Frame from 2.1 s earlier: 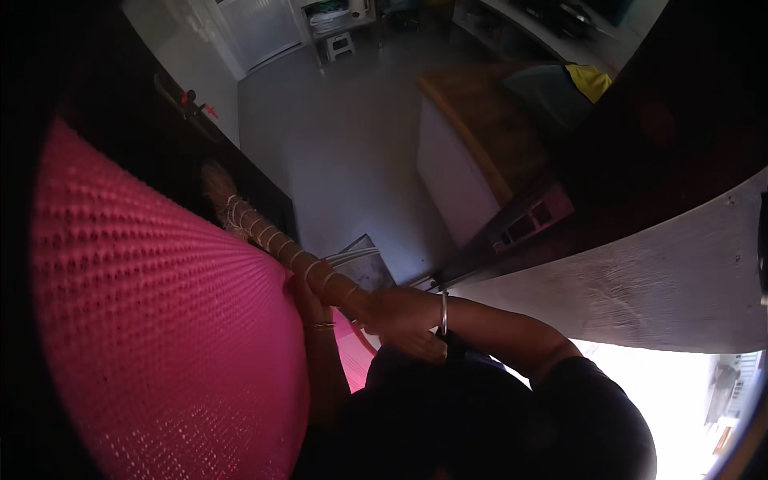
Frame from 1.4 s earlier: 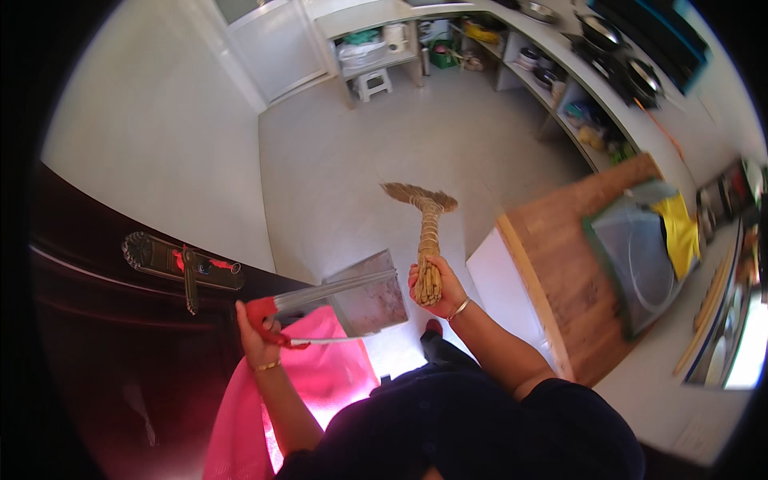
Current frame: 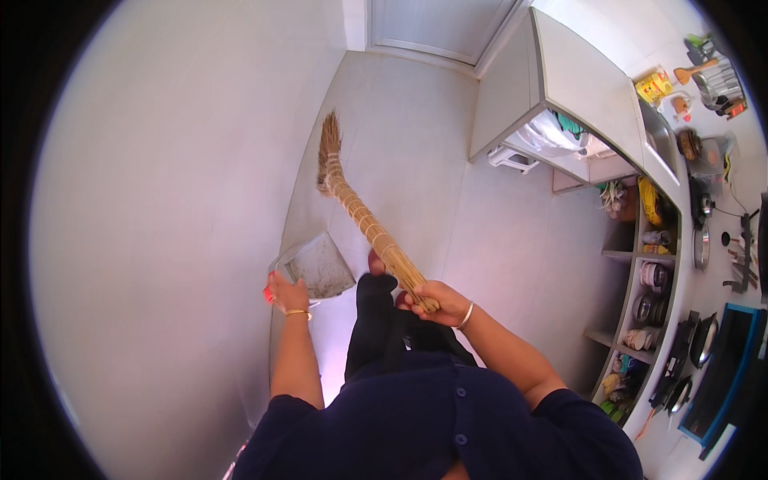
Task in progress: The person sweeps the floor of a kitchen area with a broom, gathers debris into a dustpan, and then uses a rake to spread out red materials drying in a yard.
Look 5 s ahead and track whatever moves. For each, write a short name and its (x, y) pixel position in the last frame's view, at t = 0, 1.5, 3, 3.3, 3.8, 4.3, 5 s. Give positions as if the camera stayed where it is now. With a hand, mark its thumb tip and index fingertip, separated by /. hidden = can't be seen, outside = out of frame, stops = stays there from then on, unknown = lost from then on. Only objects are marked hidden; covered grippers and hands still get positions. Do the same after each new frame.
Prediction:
straw broom: (358, 214) (359, 40) (465, 173) (460, 151) (514, 180) (537, 235) (578, 216)
left hand: (298, 276)/(280, 269) (383, 50)/(386, 56) (431, 216)/(424, 222) (443, 202)/(442, 206) (491, 214)/(481, 213) (502, 268)/(494, 266) (554, 249)/(545, 246)
right hand: (415, 290)/(407, 287) (378, 53)/(379, 53) (422, 198)/(439, 197) (428, 194)/(438, 198) (485, 201)/(493, 210) (523, 253)/(522, 266) (580, 231)/(580, 236)

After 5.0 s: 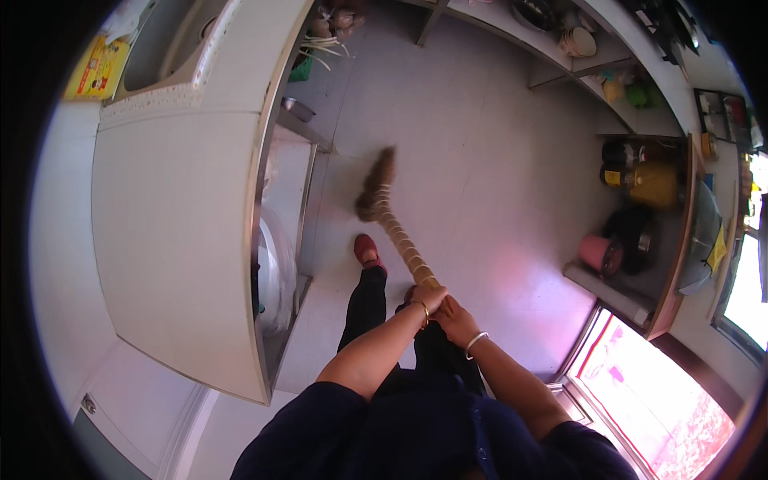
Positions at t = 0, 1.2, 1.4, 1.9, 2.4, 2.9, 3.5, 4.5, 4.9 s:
straw broom: (396, 232) (361, 97) (417, 93) (401, 34) (478, 101) (479, 122) (500, 130) (468, 142) (416, 124)
left hand: (442, 288)/(435, 290) (406, 154)/(402, 159) (461, 163)/(444, 169) (414, 63)/(397, 64) (482, 167)/(459, 158) (478, 184)/(458, 172) (486, 181)/(473, 162) (467, 210)/(455, 211) (426, 184)/(420, 193)
right hand: (433, 316)/(436, 293) (412, 148)/(412, 142) (458, 168)/(464, 146) (407, 65)/(404, 69) (472, 172)/(477, 169) (465, 191)/(469, 188) (486, 176)/(482, 175) (461, 208)/(472, 200) (436, 186)/(438, 178)

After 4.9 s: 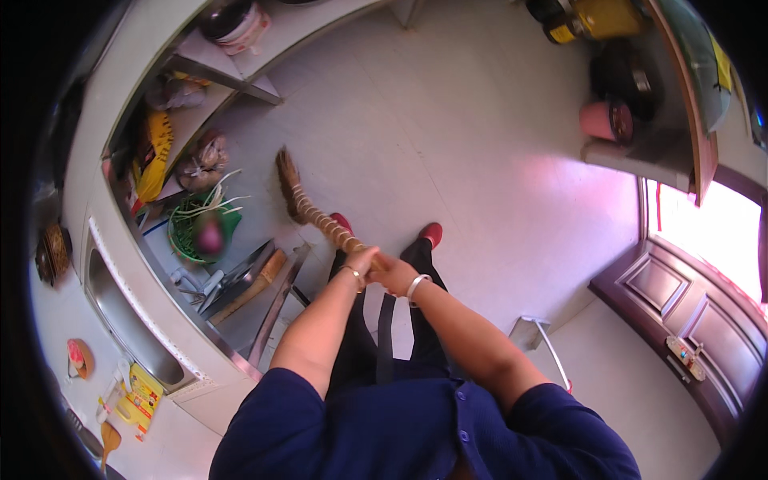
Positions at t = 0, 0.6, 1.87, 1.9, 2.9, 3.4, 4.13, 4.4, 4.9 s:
straw broom: (322, 221) (484, 172) (475, 61) (491, 68) (558, 11) (566, 25) (606, 47) (612, 48) (591, 35)
left hand: (378, 245)/(381, 253) (474, 232)/(465, 238) (478, 128)/(455, 115) (497, 138)/(469, 115) (532, 63)/(514, 48) (545, 72)/(529, 54) (578, 79)/(563, 61) (587, 69)/(575, 65) (577, 23)/(577, 25)
right hand: (373, 277)/(375, 254) (482, 258)/(470, 244) (489, 129)/(479, 129) (506, 143)/(496, 140) (549, 47)/(537, 39) (559, 64)/(554, 54) (596, 72)/(588, 62) (590, 64)/(588, 72) (584, 27)/(591, 25)

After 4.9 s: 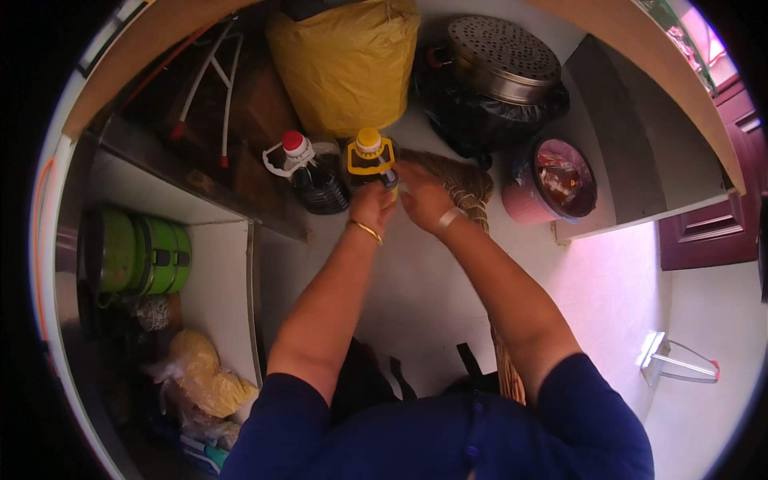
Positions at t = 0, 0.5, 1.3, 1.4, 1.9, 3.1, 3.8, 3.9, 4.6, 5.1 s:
straw broom: (482, 246) (482, 246) (482, 246) (482, 246) (482, 246) (468, 237) (455, 181) (466, 180) (397, 219) (418, 221)
oil jug with yellow cap: (372, 166) (378, 240) (390, 357) stops
dark sauce jug with red cap: (312, 178) (312, 178) (311, 174) (307, 176) (319, 289) (336, 312) stops
left hand: (381, 182)/(385, 183) (372, 235)/(378, 232) (274, 176)/(277, 172) (278, 181)/(282, 177) (299, 260)/(295, 277) (473, 248)/(476, 252) (475, 177)/(475, 183) (484, 174)/(482, 182) (396, 206)/(397, 210) (412, 210)/(415, 214)
right hand: (399, 190)/(395, 164) (390, 261)/(390, 241) (290, 190)/(282, 158) (294, 198)/(286, 170) (310, 292)/(309, 280) (488, 309)/(477, 296) (515, 214)/(515, 193) (519, 213)/(519, 194) (455, 242)/(451, 219) (477, 249)/(473, 234)

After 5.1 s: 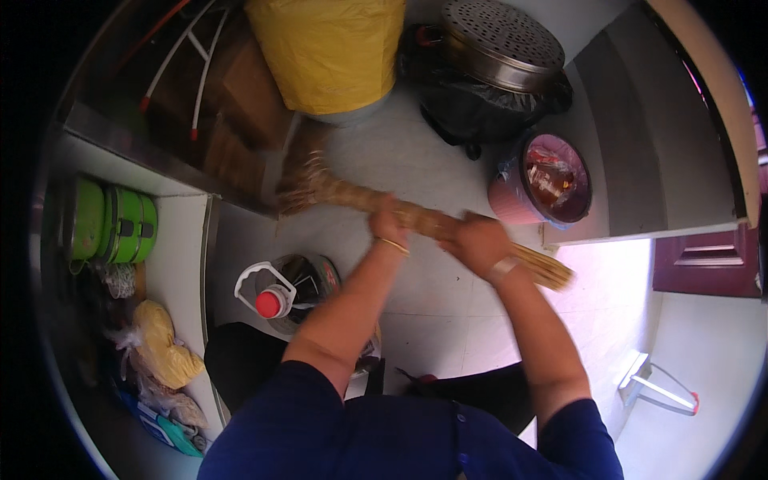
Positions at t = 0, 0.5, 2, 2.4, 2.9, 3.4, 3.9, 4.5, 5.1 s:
straw broom: (384, 205) (502, 280) (502, 263) (451, 227) (468, 240) (476, 239) (458, 225) (467, 214) (476, 222)
oil jug with yellow cap: (342, 347) (342, 347) (342, 347) (342, 347) (342, 347) (342, 347) (340, 308) (330, 153) (330, 147)
dark sauce jug with red cap: (295, 288) (295, 288) (297, 287) (298, 259) (286, 164) (267, 166) stops
left hand: (388, 193)/(392, 197) (539, 301)/(532, 306) (283, 248)/(267, 244) (277, 204)/(270, 201) (260, 112)/(259, 113) (314, 222)/(316, 214) (350, 268)/(350, 267) (317, 125)/(311, 110) (415, 180)/(419, 176)
right hand: (450, 244)/(448, 227) (557, 370)/(566, 340) (483, 291)/(481, 274) (448, 254)/(446, 242) (471, 246)/(471, 239) (475, 241)/(473, 237) (445, 246)/(442, 230) (445, 234)/(447, 209) (507, 257)/(511, 239)

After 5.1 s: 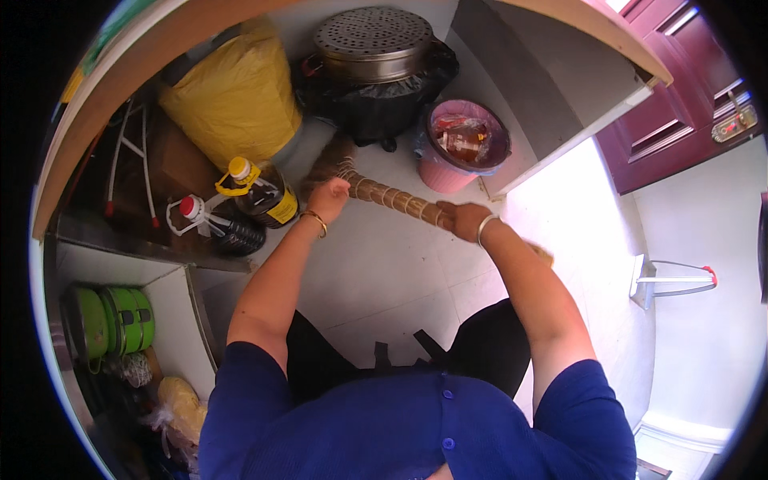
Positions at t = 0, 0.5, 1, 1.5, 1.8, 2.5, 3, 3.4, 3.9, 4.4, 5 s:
straw broom: (402, 202) (487, 241) (464, 259) (486, 193) (493, 256) (502, 298) (458, 298) (436, 303) (458, 386) (472, 396) (558, 421)
pink trash bin with liner: (462, 145) (462, 145) (474, 138) (444, 135) (405, 165) (452, 130) (457, 141) stops
left hand: (344, 191)/(347, 186) (411, 165)/(411, 169) (440, 152)/(437, 157) (377, 166)/(373, 170) (360, 195)/(358, 200) (428, 147)/(423, 155) (520, 376)/(508, 385) (477, 354)/(455, 354) (485, 456)/(458, 443) (512, 434)/(498, 434) (578, 452)/(571, 458)
right hand: (443, 219)/(442, 204) (524, 260)/(519, 242) (507, 293)/(513, 285) (497, 208)/(501, 210) (525, 307)/(530, 306) (537, 366)/(546, 355) (538, 427)/(530, 374) (518, 397)/(502, 380) outside (548, 476)/(537, 447) (612, 478)/(601, 459)

